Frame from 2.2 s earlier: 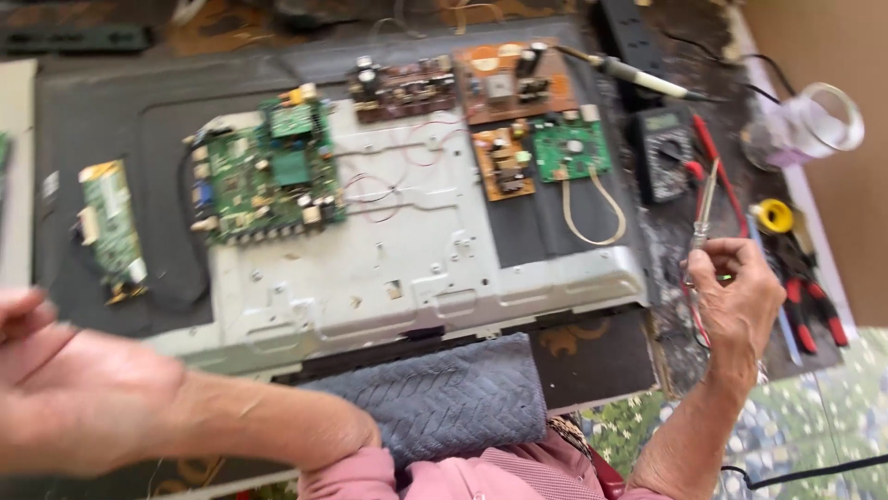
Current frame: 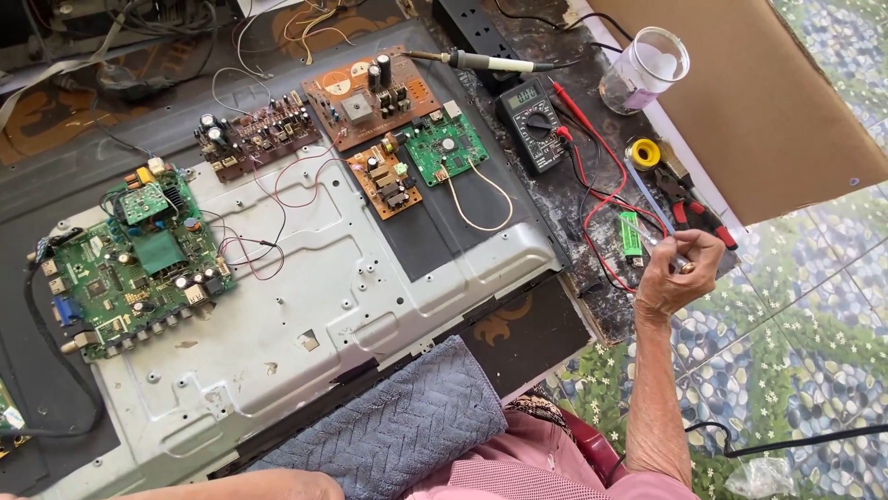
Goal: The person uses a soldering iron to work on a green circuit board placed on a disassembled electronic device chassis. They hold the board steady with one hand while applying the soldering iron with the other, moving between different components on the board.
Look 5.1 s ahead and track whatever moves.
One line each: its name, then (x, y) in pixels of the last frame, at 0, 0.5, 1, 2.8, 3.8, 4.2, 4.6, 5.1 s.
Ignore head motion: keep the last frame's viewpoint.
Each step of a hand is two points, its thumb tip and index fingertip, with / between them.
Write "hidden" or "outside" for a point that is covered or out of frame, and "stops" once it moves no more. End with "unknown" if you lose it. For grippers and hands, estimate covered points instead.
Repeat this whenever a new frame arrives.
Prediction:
white and grey soldering iron: (488, 62) (488, 62) (489, 59) (395, 81) (287, 162) (267, 167) stops
clear plastic jar with purple label: (644, 72) (644, 72) (644, 72) (644, 72) (644, 72) (640, 80) (655, 59) (660, 55)
clear-handled tester screwdriver: (656, 247) (615, 229) (622, 233) stops
right hand: (673, 232)/(679, 237) (611, 235)/(617, 224) (531, 60)/(524, 47) (407, 85)/(393, 68) (595, 79)/(605, 62) (637, 101)/(648, 80) (651, 73)/(665, 53) (662, 68)/(672, 52)

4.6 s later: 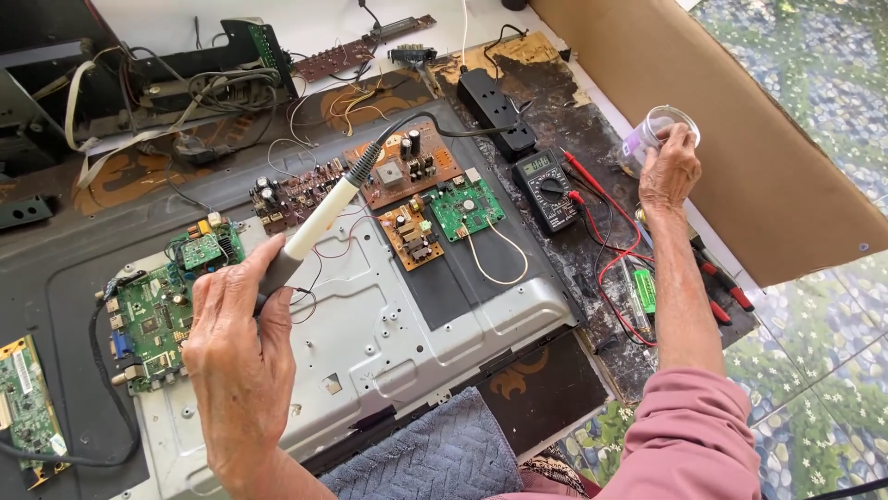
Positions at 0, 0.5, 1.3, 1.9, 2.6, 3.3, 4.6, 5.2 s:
white and grey soldering iron: (312, 229) (307, 236) (272, 258) (262, 271) (311, 209) (305, 220) (227, 255) (229, 253)
clear plastic jar with purple label: (658, 139) (663, 134) (556, 226) (556, 226) hidden hidden hidden hidden
left hand: (289, 283)/(276, 238) (286, 284)/(278, 234) (238, 307)/(247, 266) (219, 316)/(228, 278) outside outside outside outside
right hand: (655, 150)/(667, 134) (666, 145)/(674, 132) (368, 223)/(359, 190) (307, 230)/(295, 205) (308, 187)/(319, 201) (298, 195)/(309, 209) (226, 246)/(223, 244) (225, 248)/(224, 243)

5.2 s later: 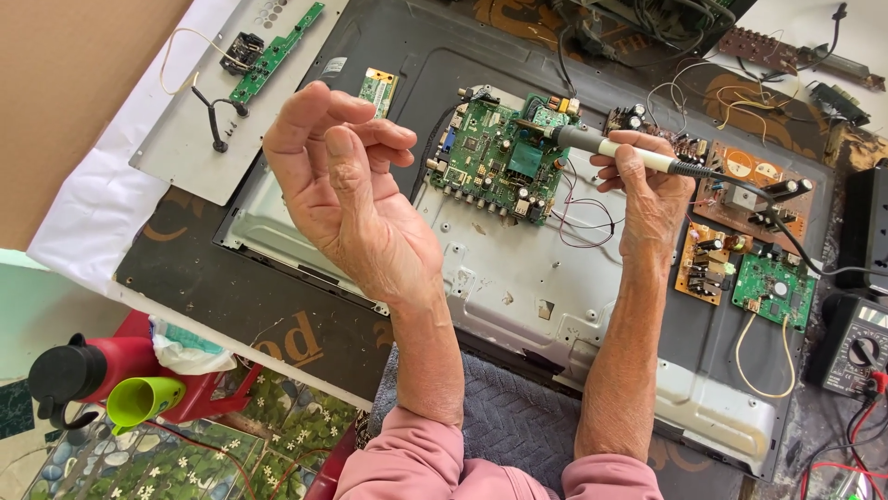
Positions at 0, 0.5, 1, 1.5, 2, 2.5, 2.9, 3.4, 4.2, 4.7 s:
white and grey soldering iron: (613, 149) (617, 150) (613, 150) (604, 150) (595, 151) (595, 151) (594, 152) (593, 153) (618, 145) (681, 150)
left hand: (335, 143)/(324, 100) (332, 139)/(324, 98) (493, 142)/(513, 120) (426, 96)/(431, 87) (424, 122)/(431, 104) (430, 132)/(434, 112) stops
right hand: (622, 144)/(614, 136) (625, 142)/(619, 140) (629, 139)/(617, 142) (616, 138)/(605, 142) (606, 140)/(597, 141) (604, 140)/(594, 142) (604, 140)/(594, 142) (605, 140)/(595, 142) (638, 132)/(626, 134) (705, 131)/(687, 135)

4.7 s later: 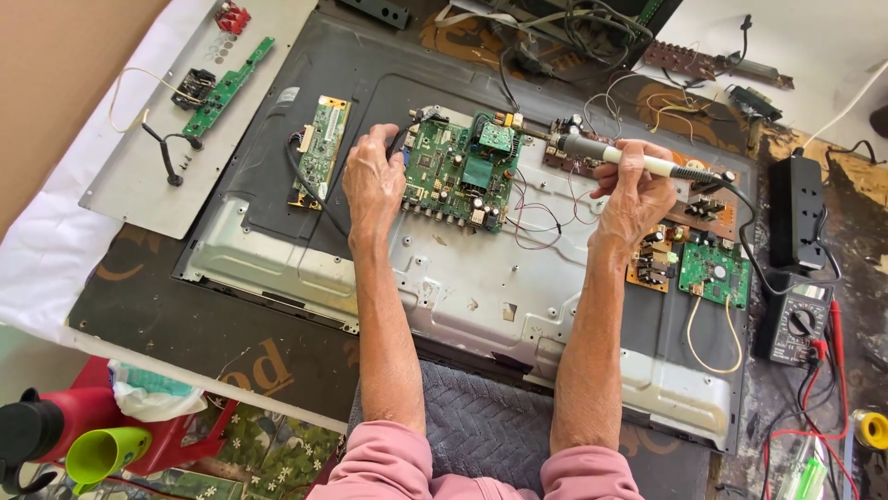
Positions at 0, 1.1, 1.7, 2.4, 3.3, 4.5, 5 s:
white and grey soldering iron: (617, 156) (621, 154) (603, 153) (609, 153) (602, 151) (695, 175) (685, 170)
left hand: (393, 156)/(394, 130) (397, 153)/(395, 125) (396, 152)/(396, 123) (396, 155)/(397, 126) (397, 152)/(398, 127) (399, 128)/(388, 108) (396, 126)/(385, 109)
right hand: (635, 137)/(621, 141) (635, 143)/(615, 141) (623, 143)/(605, 144) (631, 137)/(616, 141) (622, 139)/(609, 143) (725, 166)/(705, 164) (712, 162)/(693, 160)

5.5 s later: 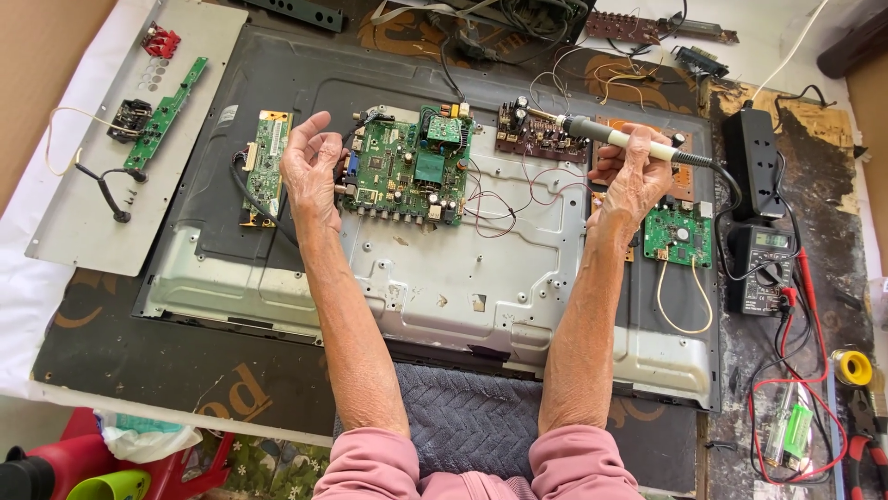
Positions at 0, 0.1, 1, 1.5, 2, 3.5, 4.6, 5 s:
white and grey soldering iron: (622, 139) (622, 139) (626, 139) (627, 139) (626, 135) (652, 143) stops
right hand: (648, 127)/(630, 128) (648, 127)/(631, 129) (649, 127)/(633, 129) (633, 128)/(633, 129) (630, 127)/(632, 126) (661, 129)/(656, 132) stops

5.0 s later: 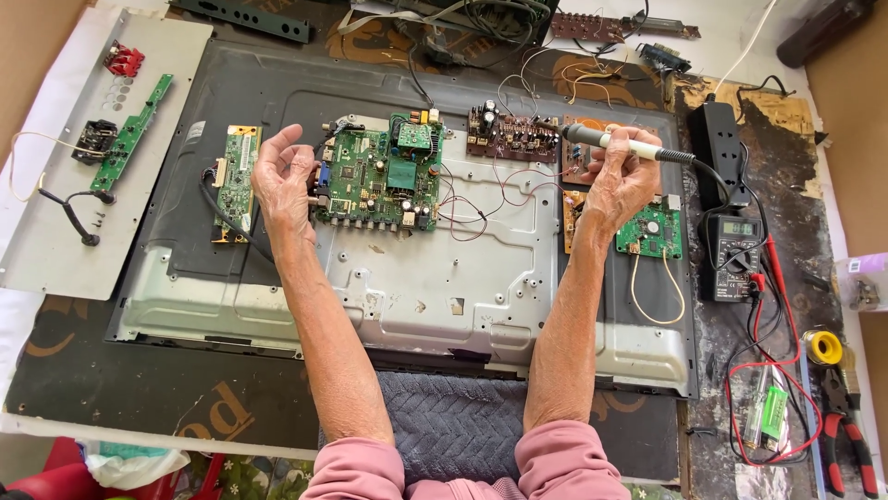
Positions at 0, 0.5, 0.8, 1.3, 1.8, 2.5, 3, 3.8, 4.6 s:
white and grey soldering iron: (617, 143) (630, 145) (629, 145) (617, 142) (613, 141) (609, 140) (606, 142) (591, 139) (585, 140)
right hand: (626, 127)/(620, 132) (639, 130)/(633, 136) (637, 130)/(631, 135) (626, 127)/(619, 134) (617, 125)/(610, 134) (619, 124)/(611, 133) (618, 122)/(608, 132) (602, 124)/(595, 132) (598, 125)/(591, 132)

